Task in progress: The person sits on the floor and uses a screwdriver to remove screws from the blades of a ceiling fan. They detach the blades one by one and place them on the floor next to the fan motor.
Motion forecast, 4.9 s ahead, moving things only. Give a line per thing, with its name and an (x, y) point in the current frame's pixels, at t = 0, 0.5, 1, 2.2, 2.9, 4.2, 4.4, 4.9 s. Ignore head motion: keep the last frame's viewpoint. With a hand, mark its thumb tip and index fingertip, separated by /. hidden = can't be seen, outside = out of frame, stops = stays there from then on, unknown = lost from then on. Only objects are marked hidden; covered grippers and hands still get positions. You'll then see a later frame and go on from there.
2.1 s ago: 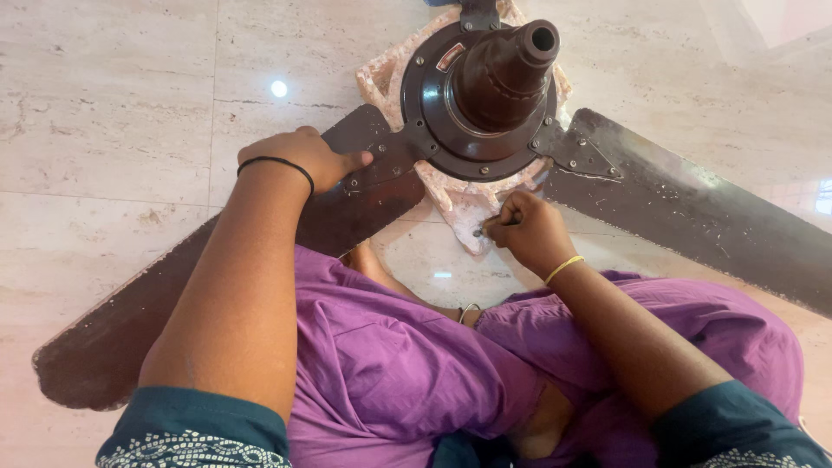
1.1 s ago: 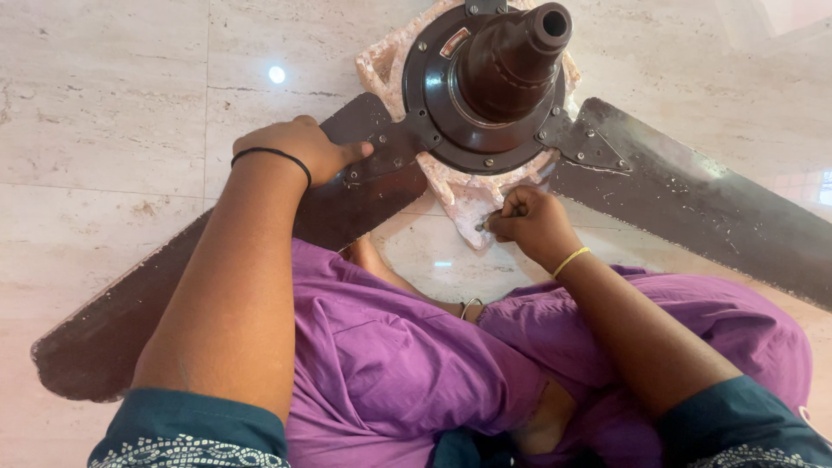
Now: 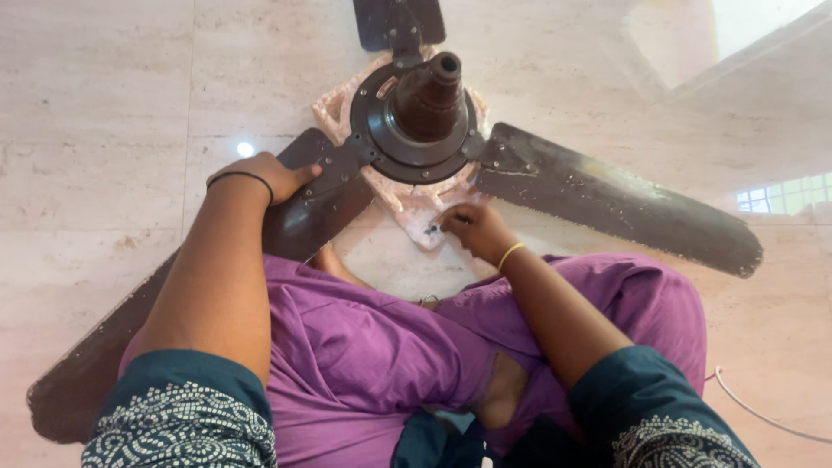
dark brown fan blade: (189, 286) (224, 246) (232, 218) (163, 290) (171, 283) (187, 240) (188, 237) (191, 227)
black-handled screwdriver: (462, 218) hidden hidden hidden (450, 224) (447, 209) stops
left hand: (325, 170)/(274, 179) (327, 165)/(278, 173) (331, 159)/(278, 164) (324, 168)/(262, 162) (320, 172)/(258, 162) (325, 161)/(265, 145) stops
right hand: (446, 224)/(443, 226) (446, 257)/(431, 238) (441, 258)/(438, 242) (446, 255)/(438, 244) (439, 231)/(441, 218) (432, 218)/(434, 217) stops

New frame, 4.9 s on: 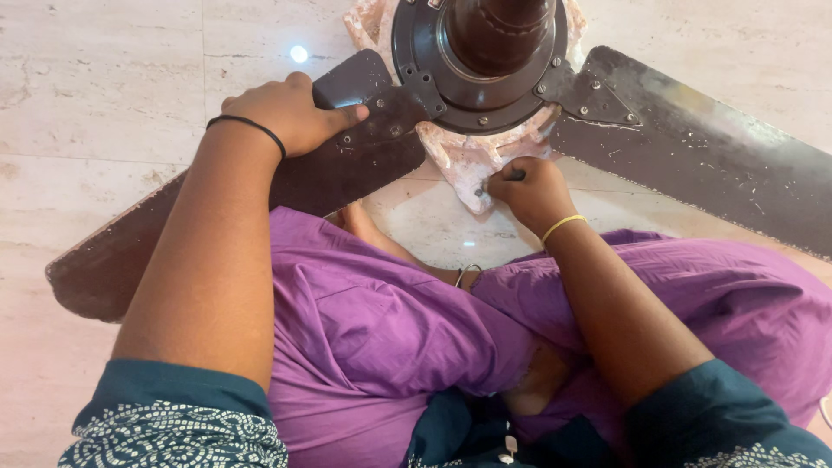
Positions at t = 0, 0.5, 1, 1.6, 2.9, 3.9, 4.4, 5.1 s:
dark brown fan blade: (221, 198) (213, 210) (221, 187) (214, 129) outside (284, 24) (284, 14) (300, 45)
black-handled screwdriver: (515, 175) (514, 178) (529, 175) (570, 249) (756, 215) (755, 155) (669, 116) (652, 109)
left hand: (365, 118)/(301, 96) (371, 119)/(307, 101) (366, 73)/(303, 76) (495, 165)/(398, 143) (380, 127)/(279, 47) (340, 154)/(252, 98) (348, 147)/(267, 99) (565, 200)/(546, 133)
right hand: (490, 187)/(502, 190) (487, 191)/(498, 191) (496, 183)/(500, 185) (515, 226)/(490, 214) (707, 184)/(692, 172) outside/(810, 120) (665, 126)/(673, 107) (635, 85)/(672, 92)

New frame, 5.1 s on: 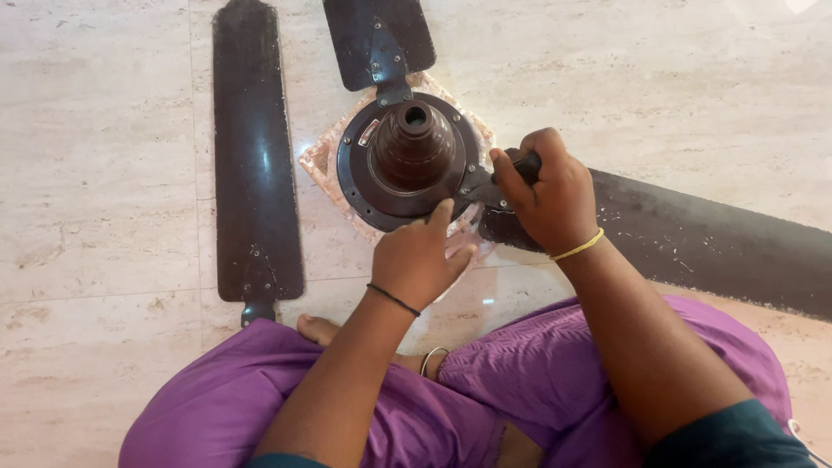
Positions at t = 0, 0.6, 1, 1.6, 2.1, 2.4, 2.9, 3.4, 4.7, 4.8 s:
black-handled screwdriver: (514, 170) (506, 175) (494, 175) (480, 168) (466, 172) (465, 171) (471, 158) (461, 159) (435, 170) (435, 175)
left hand: (473, 251)/(447, 197) (479, 259)/(450, 202) (478, 261)/(451, 200) (436, 200)/(427, 186) (395, 166)/(387, 174) (388, 160)/(380, 166) (392, 160)/(382, 164) (398, 162)/(386, 168) (451, 179)/(437, 166) (455, 184)/(437, 170)
right hand: (494, 155)/(525, 155) (494, 161)/(523, 159) (476, 168)/(505, 155) (474, 170)/(495, 146) (465, 160)/(474, 157) (494, 136)/(487, 148) (519, 123)/(502, 134) (507, 137)/(487, 144) (452, 200)/(464, 156) (449, 212)/(456, 172)

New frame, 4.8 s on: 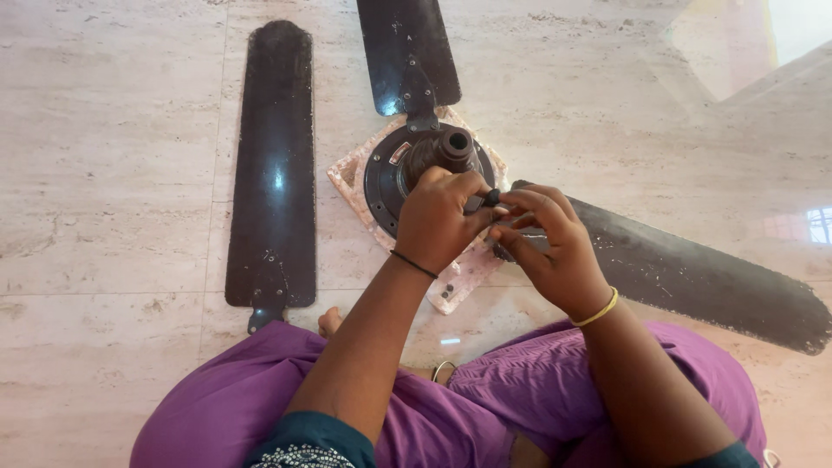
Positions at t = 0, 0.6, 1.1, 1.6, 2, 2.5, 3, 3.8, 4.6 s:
black-handled screwdriver: (484, 200) (478, 213) (485, 205) (491, 203) (494, 204) (500, 202) (481, 199) (443, 162) (432, 159)
small metal screw: hidden hidden hidden hidden hidden hidden hidden (496, 255) (463, 281)
left hand: (497, 211)/(483, 197) (499, 212)/(494, 192) (502, 214)/(493, 186) (504, 210)/(501, 171) (511, 217)/(501, 156) (501, 219)/(513, 189) (508, 214)/(494, 191) (481, 170)/(439, 174) (469, 163)/(430, 168)
right hand: (496, 234)/(506, 200) (497, 216)/(490, 194) (501, 209)/(489, 185) (508, 199)/(494, 177) (498, 210)/(489, 183) (514, 208)/(502, 192) (526, 201)/(516, 185) (477, 260)/(484, 248) (457, 289)/(458, 276)

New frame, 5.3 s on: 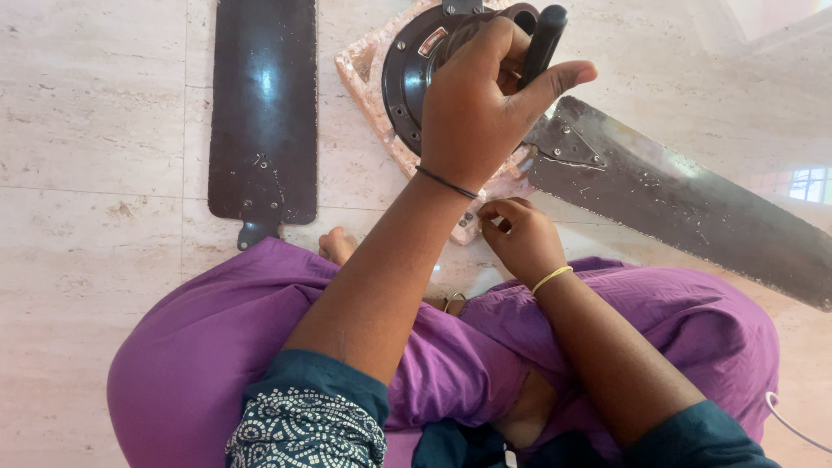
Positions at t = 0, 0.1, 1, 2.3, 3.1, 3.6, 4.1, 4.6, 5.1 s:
black-handled screwdriver: (538, 60) (538, 60) (534, 61) (543, 79) (566, 115) (573, 114) (564, 119) (570, 111) (569, 111)
left hand: (588, 76)/(525, 78) (589, 77)/(527, 78) (588, 78)/(525, 78) (594, 99)/(533, 98) (604, 148)/(553, 127) (607, 150)/(552, 135) (597, 156)/(550, 129) (605, 150)/(558, 118) (606, 150)/(555, 118)
right hand: (485, 226)/(484, 212) (487, 224)/(484, 213) (485, 220)/(484, 215) (478, 206)/(482, 204) (517, 216)/(508, 207) (553, 256)/(579, 240) (523, 259)/(522, 245) (558, 246)/(555, 252) (563, 257)/(558, 259)

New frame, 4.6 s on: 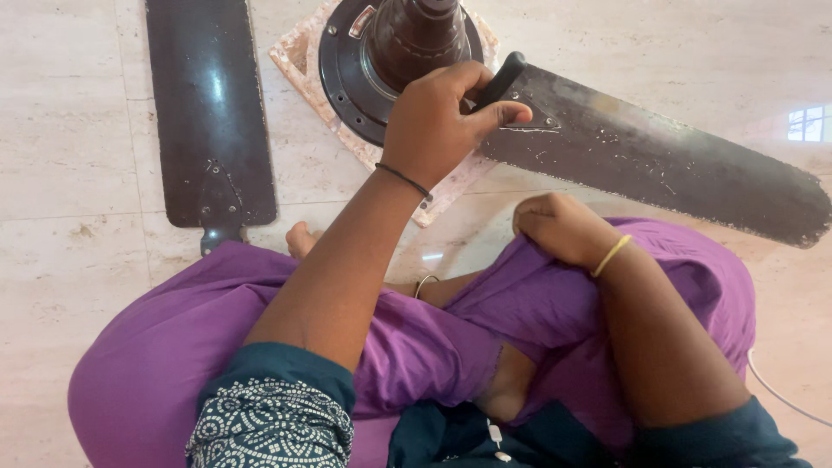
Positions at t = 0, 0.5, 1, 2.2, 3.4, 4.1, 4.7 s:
black-handled screwdriver: (495, 86) (495, 86) (488, 97) (485, 108) (463, 50) (539, 65) (516, 71)
left hand: (533, 119)/(488, 94) (534, 119)/(487, 94) (523, 114)/(484, 101) (521, 122)/(481, 120) (474, 30)/(488, 27) (469, 177)/(446, 171) (488, 175)/(464, 168)
right hand: (522, 224)/(522, 230) (530, 234)/(527, 237) (449, 209)/(444, 197) (434, 194)/(444, 181) (490, 187)/(486, 153) (521, 93)/(553, 2) (505, 83)/(529, 47)

